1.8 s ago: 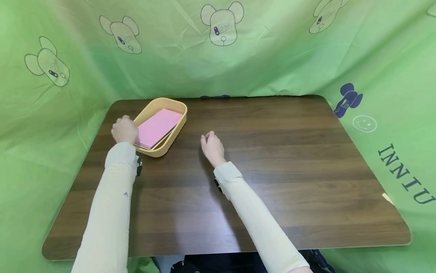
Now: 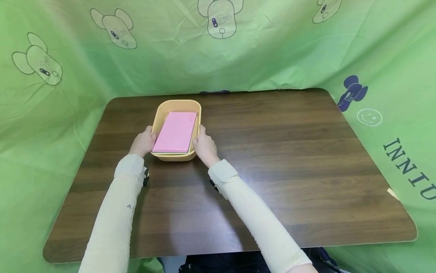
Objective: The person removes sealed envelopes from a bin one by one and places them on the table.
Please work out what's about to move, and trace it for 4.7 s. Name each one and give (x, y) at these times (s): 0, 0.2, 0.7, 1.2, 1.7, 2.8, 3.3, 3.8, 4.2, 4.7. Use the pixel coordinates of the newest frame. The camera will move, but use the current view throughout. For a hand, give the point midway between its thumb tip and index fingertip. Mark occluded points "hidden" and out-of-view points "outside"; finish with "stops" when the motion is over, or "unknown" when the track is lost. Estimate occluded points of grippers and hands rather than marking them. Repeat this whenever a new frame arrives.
yellow plastic bin: (176, 130) (184, 131) (207, 131) (222, 132) (230, 131) stops
pink envelope: (175, 132) (183, 131) (206, 133) (222, 133) (230, 132) (232, 133) (232, 132) (232, 132) (232, 132) (243, 116)
left hand: (156, 130) (165, 130) (187, 132) (202, 132) (210, 131) (212, 130) (213, 125) stops
right hand: (202, 130) (210, 129) (234, 131) (249, 130) (258, 130) (259, 130) (261, 128) (251, 149) (252, 152) (272, 130)

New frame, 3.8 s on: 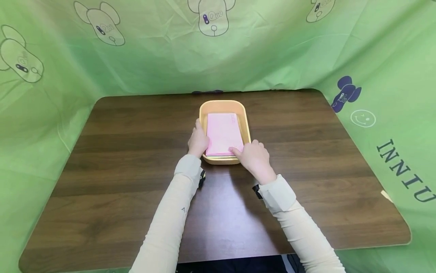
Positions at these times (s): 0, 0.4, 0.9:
pink envelope: (224, 133) (225, 133) (236, 116)
right hand: (243, 150) (245, 154) (265, 131)

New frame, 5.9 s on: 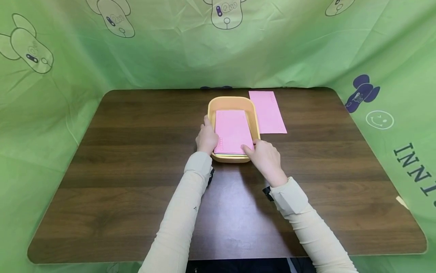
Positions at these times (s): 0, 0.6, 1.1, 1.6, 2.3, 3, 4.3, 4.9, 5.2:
pink envelope: (232, 131) (233, 131) (234, 129) (235, 122) (235, 111) (269, 94) (301, 108) (300, 111) (299, 112)
right hand: (252, 149) (253, 146) (256, 143) (257, 141) (256, 137) (289, 119) (321, 118) (324, 119) (321, 124)

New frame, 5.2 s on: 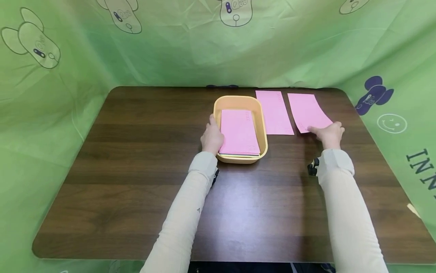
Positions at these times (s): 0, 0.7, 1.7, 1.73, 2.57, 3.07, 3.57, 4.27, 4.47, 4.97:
right hand: (330, 126) (326, 133) (321, 130) (321, 130) unknown

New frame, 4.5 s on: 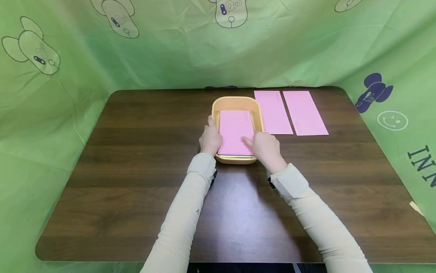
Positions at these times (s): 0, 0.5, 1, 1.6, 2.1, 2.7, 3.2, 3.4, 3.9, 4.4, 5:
pink envelope: (236, 133) (236, 133) (236, 132) (237, 132) (241, 133) (255, 140) (275, 146) (287, 150) (284, 160) (284, 165) (284, 168)
right hand: (254, 143) (254, 144) (254, 143) (255, 138) (259, 136) (273, 146) (294, 158) (305, 163) (303, 170) (302, 177) (302, 180)

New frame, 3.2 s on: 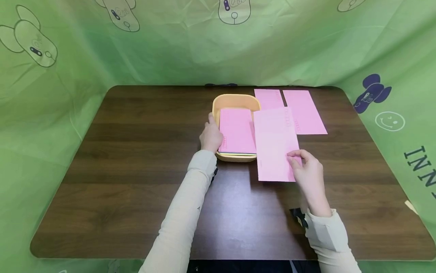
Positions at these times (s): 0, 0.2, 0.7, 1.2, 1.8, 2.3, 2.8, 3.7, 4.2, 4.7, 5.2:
pink envelope: (277, 144) (288, 149) (285, 158) (284, 164) stops
right hand: (295, 157) (306, 162) (303, 169) (302, 175) (302, 179) (302, 179) (301, 180) (303, 176) (285, 146) (259, 132) (254, 143)

